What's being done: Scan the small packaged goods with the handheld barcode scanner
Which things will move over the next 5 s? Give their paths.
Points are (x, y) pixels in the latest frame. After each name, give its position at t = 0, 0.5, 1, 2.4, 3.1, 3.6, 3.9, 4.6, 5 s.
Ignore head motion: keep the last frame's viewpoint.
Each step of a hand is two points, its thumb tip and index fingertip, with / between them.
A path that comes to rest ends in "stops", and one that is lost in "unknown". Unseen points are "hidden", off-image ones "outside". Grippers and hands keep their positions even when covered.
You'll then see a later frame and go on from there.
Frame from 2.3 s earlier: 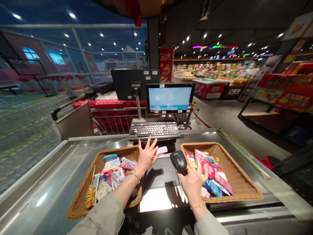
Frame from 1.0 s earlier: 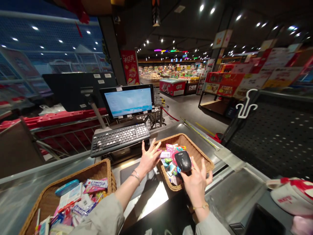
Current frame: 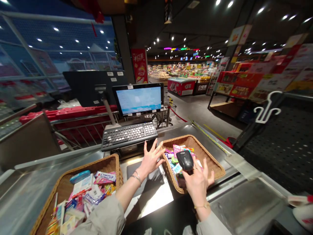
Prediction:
black handheld barcode scanner: (185, 161) (157, 160) (137, 167) (121, 178) (123, 175) stops
pink candy tube with green end: hidden hidden hidden hidden hidden (83, 196) (90, 192) (89, 201) (90, 198)
left hand: (165, 161)/(166, 150) (138, 166)/(137, 155) (115, 179)/(114, 168) (81, 200)/(80, 195) (86, 189)/(80, 198) (81, 178)/(78, 185) (85, 178)/(82, 185) (83, 207)/(88, 197) (85, 207)/(90, 197)
right hand: (185, 167)/(188, 162) (158, 166)/(160, 163) (139, 174)/(140, 170) (124, 185)/(125, 181) (126, 183)/(127, 180) (127, 182)/(127, 178) (128, 182)/(129, 177) (128, 183)/(128, 179) (128, 182)/(129, 180)

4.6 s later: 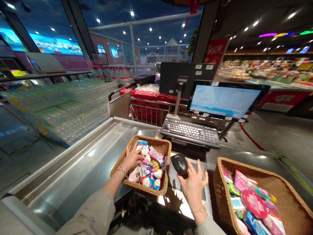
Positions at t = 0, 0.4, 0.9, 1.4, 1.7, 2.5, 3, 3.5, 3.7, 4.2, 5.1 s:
black handheld barcode scanner: (179, 164) (180, 163) (181, 163) (180, 163) (180, 164) (178, 163) (179, 164) (186, 165) (191, 166) (204, 170) (234, 187)
pink candy tube with green end: (146, 162) (146, 160) (148, 159) (155, 152) (159, 149) (163, 148) (165, 148) (170, 148) (175, 149) (187, 150) (216, 160)
left hand: (142, 162)/(146, 158) (142, 164)/(146, 159) (146, 160)/(146, 159) (152, 153)/(151, 153) (156, 151)/(155, 151) (160, 150)/(159, 150) (161, 150)/(161, 150) (166, 150)/(166, 150) (171, 150)/(170, 150) (184, 153)/(182, 151) (211, 162)/(208, 160)
right hand: (182, 172)/(182, 169) (182, 172)/(182, 170) (183, 172)/(183, 170) (183, 172)/(182, 170) (184, 173)/(182, 170) (183, 173)/(180, 170) (184, 174)/(181, 169) (191, 175)/(189, 169) (196, 177)/(194, 168) (209, 182)/(208, 174) (236, 197)/(238, 191)

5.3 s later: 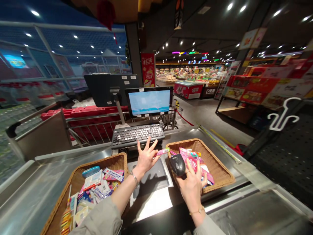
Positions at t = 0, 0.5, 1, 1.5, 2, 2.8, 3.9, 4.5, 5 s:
black handheld barcode scanner: (178, 165) (193, 167) (204, 170) (192, 165) (169, 163) (142, 170) (133, 171) stops
pink candy tube with green end: (163, 151) (176, 154) (181, 172) stops
long white and purple candy pack: (113, 174) (113, 174) (113, 174) (113, 174) (113, 174) (113, 174) (113, 174) (112, 177) (97, 176)
left hand: (160, 155)/(159, 154) (172, 155)/(171, 153) (180, 159)/(185, 156) (170, 158)/(173, 150) (150, 161)/(151, 152) (115, 178)/(117, 169) (111, 181)/(114, 173) (120, 178)/(123, 177) (111, 173)/(113, 173)
right hand: (178, 172)/(180, 166) (194, 174)/(197, 168) (205, 178)/(209, 172) (192, 172)/(194, 168) (170, 170)/(172, 165) (144, 178)/(145, 175) (135, 177)/(136, 175) stops

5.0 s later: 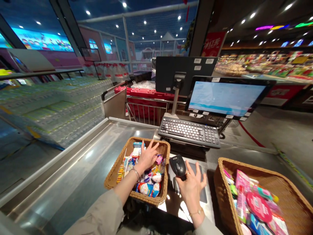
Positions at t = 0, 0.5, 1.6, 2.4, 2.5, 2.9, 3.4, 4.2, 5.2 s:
long white and purple candy pack: (151, 155) (147, 159) (146, 160) (146, 160) (146, 159) (152, 156) (158, 155) (166, 154) (170, 155)
left hand: (156, 156)/(158, 156) (144, 149)/(145, 154) (138, 160)/(141, 154) (136, 158)/(137, 156) (137, 158)/(138, 155) (142, 156)/(142, 154) (146, 154)/(147, 153) (155, 155)/(155, 152) (159, 155)/(159, 152)
right hand: (180, 174)/(180, 172) (179, 176)/(178, 173) (180, 176)/(181, 176) (179, 177)/(179, 175) (179, 177)/(178, 174) (180, 179)/(179, 174) (181, 180)/(180, 175) stops

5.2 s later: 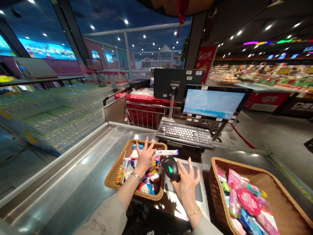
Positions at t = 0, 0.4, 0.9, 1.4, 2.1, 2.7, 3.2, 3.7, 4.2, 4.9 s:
black handheld barcode scanner: (171, 168) (175, 168) (190, 169) (205, 175) (234, 191) (273, 216) (298, 234) (258, 202) (226, 183) (194, 171)
long white and purple candy pack: (166, 153) (169, 152) (179, 153) (191, 155) (213, 163) (235, 177) (242, 200) (250, 221) stops
left hand: (156, 154)/(157, 152) (160, 154)/(160, 151) (169, 153)/(169, 152) (182, 155)/(181, 153) (205, 162)/(204, 158) (228, 173)/(227, 169) (242, 185)/(250, 177) (220, 172)/(225, 162) (195, 163)/(197, 153) (167, 161)/(169, 152)
right hand: (176, 177)/(173, 171) (181, 177)/(178, 168) (194, 178)/(194, 169) (210, 186)/(210, 174) (232, 197)/(240, 192) (273, 227)/(284, 224) outside (254, 207)/(261, 206) (225, 192)/(228, 188) (195, 181)/(197, 176)

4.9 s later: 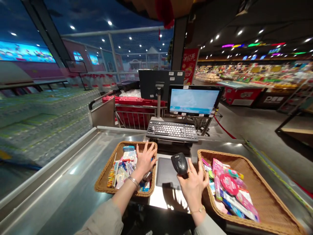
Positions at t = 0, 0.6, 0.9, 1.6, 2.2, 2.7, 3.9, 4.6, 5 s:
black handheld barcode scanner: (180, 164) (169, 164) (168, 162) (167, 158) (168, 158) (166, 159) (160, 161) stops
small flat packet with white label: hidden hidden hidden hidden hidden (144, 163) (140, 157) (150, 153) (152, 152)
left hand: (156, 158)/(158, 149) (143, 161)/(144, 153) (141, 159)/(142, 152) (153, 170)/(153, 156) (153, 169)/(155, 157) (145, 174)/(146, 156) (133, 164)/(136, 149) (143, 160)/(144, 146) (146, 160)/(147, 146)
right hand: (181, 172)/(183, 168) (171, 172)/(171, 169) (170, 170)/(170, 166) (167, 164)/(169, 162) (169, 165)/(170, 163) (167, 166)/(168, 164) (163, 168)/(163, 165) stops

